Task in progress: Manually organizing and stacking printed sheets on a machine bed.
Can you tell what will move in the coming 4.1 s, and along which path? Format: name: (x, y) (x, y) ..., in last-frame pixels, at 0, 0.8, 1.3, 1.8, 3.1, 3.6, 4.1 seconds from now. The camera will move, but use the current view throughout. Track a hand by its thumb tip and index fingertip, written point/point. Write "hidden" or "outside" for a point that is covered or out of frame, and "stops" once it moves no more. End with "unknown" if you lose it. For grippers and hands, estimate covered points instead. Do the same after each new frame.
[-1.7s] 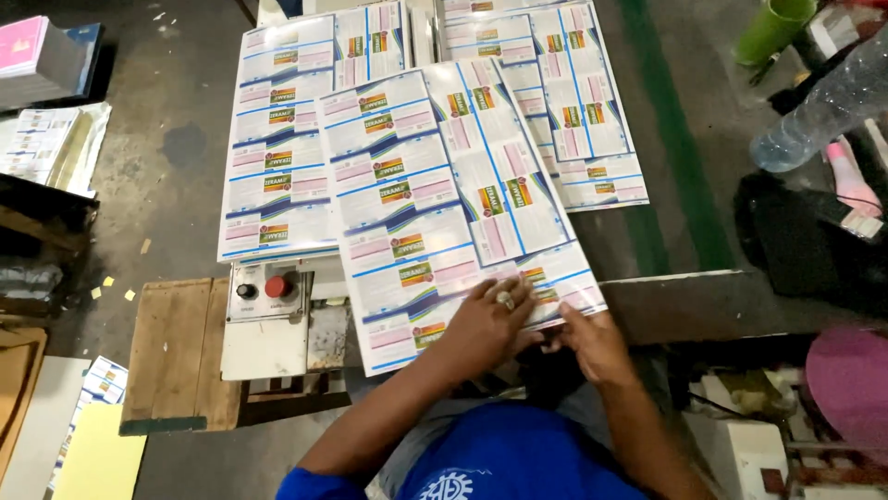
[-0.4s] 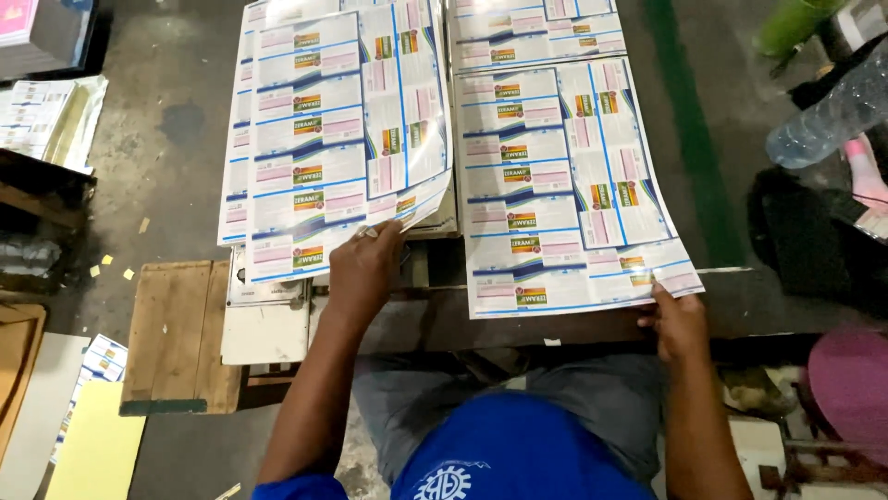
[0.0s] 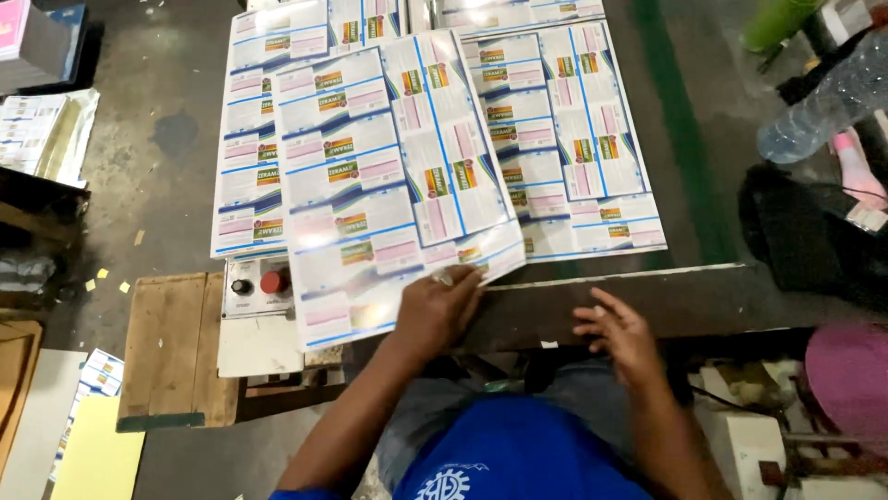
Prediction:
printed label sheet: (388, 187) (547, 233) (588, 245) (559, 180) (516, 45) stops
printed label sheet: (257, 125) (257, 125) (323, 136) (354, 162) (577, 236) (567, 218) (549, 152)
printed label sheet: hidden hidden hidden hidden (326, 129) (323, 127) (360, 164)
left hand: (478, 289)/(479, 273) (401, 242)/(367, 205) (363, 232)/(363, 217) (417, 262)/(416, 247) (397, 251)/(366, 214) (368, 226)/(367, 216) (436, 278)/(436, 260)
right hand: (601, 310)/(597, 291) (661, 333)/(657, 325) (691, 357)/(688, 350) (645, 276)/(643, 271) (688, 344)/(686, 337) (663, 323)/(661, 317) (626, 302)/(631, 285)

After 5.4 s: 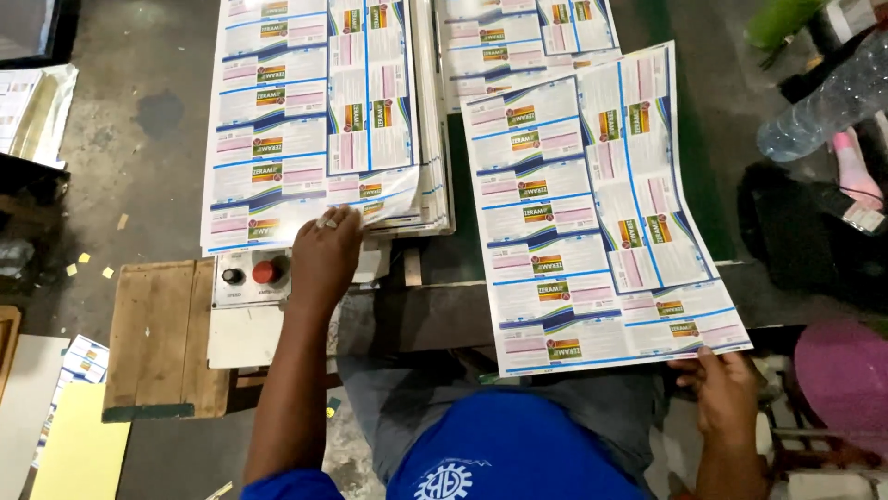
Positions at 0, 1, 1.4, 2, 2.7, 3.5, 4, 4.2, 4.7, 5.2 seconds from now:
printed label sheet: (597, 215) outside outside outside outside outside outside outside hidden hidden
printed label sheet: (312, 118) (329, 146) (428, 196) (560, 219) (565, 181) (545, 71) outside stops
printed label sheet: hidden (215, 107) (215, 107) (215, 107) (297, 101) (297, 121) (369, 128) (422, 153) (568, 164) (549, 113)
printed label sheet: hidden hidden hidden hidden hidden hidden (215, 100) (215, 100) (215, 100) (289, 100)
left hand: (361, 232)/(351, 211) (406, 261)/(407, 240) (527, 310)/(524, 292) (396, 240)/(360, 197) (359, 229)/(359, 218) (366, 249)/(365, 235) (472, 258)/(470, 237) (513, 280)/(512, 250) (389, 240)/(356, 202) (355, 226)/(356, 212)
right hand: (702, 347)/(696, 337) (624, 243)/(629, 231) (541, 294)/(525, 295) (668, 316)/(665, 310) (654, 292)/(650, 287) (601, 146)/(596, 146) (503, 244)/(489, 231) (529, 243)/(518, 239) (661, 269)/(658, 263) (628, 200)/(624, 195)

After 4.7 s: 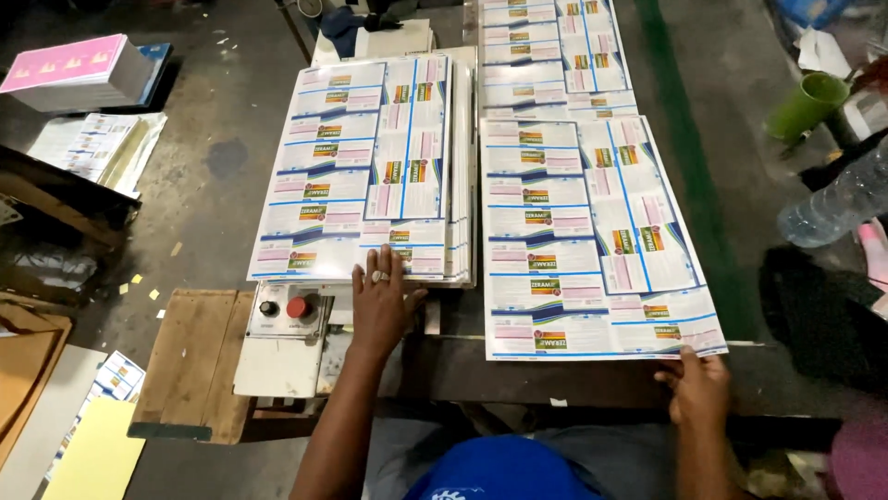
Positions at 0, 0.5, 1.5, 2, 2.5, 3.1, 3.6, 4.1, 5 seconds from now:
printed label sheet: (590, 236) (574, 191) (548, 70) (548, 70) (548, 70) (548, 70) hidden hidden hidden
printed label sheet: (358, 164) (358, 167) (542, 241) (590, 258) (577, 205) (530, 83) stops
printed label sheet: hidden hidden (360, 165) (356, 170) (361, 175) (442, 242) (566, 258) (587, 268) (534, 110)
printed label sheet: hidden hidden hidden hidden hidden (322, 170) (322, 170) (367, 171) (426, 245)
left hand: (420, 290)/(394, 252) (391, 273)/(394, 261) (452, 292)/(439, 260) (398, 280)/(397, 260) (394, 280)/(395, 265) (528, 362)/(529, 331) (422, 291)/(394, 251) (399, 274)/(398, 264) (525, 363)/(522, 342)
right hand: (686, 347)/(683, 341) (652, 275)/(648, 269) (638, 329)/(635, 319) (682, 360)/(680, 352) (656, 308)/(657, 301) (542, 341)/(523, 334) (674, 360)/(670, 353) (684, 387)/(680, 380) (542, 361)/(533, 344)

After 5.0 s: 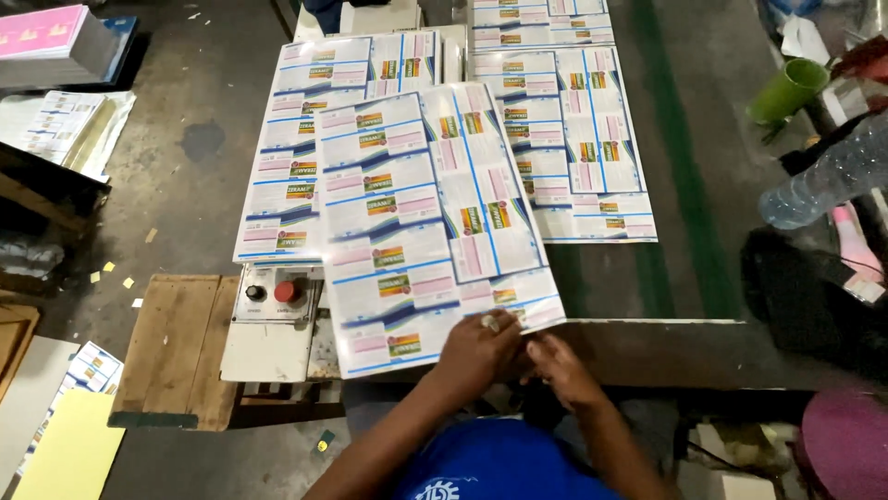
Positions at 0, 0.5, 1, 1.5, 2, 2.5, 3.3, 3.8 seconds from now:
printed label sheet: (430, 222) (538, 241) (587, 258) (564, 200) (552, 83) stops
printed label sheet: (294, 146) (294, 146) (356, 150) (372, 179) (452, 230) (551, 251) (577, 238) (570, 180)
printed label sheet: hidden hidden hidden hidden (345, 147) (345, 147) (398, 156) (425, 182)
left hand: (519, 345)/(517, 323) (417, 274)/(398, 240) (377, 257)/(377, 247) (410, 282)/(413, 271) (525, 349)/(529, 329) (415, 269)/(394, 234) (405, 270)/(407, 256) (445, 306)/(448, 288)
right hand: (534, 342)/(524, 326) (649, 336)/(642, 331) (678, 373)/(673, 368) (638, 304)/(637, 298) (546, 340)/(535, 329) (652, 346)/(645, 343) (649, 353)/(644, 348) (618, 329)/(622, 313)

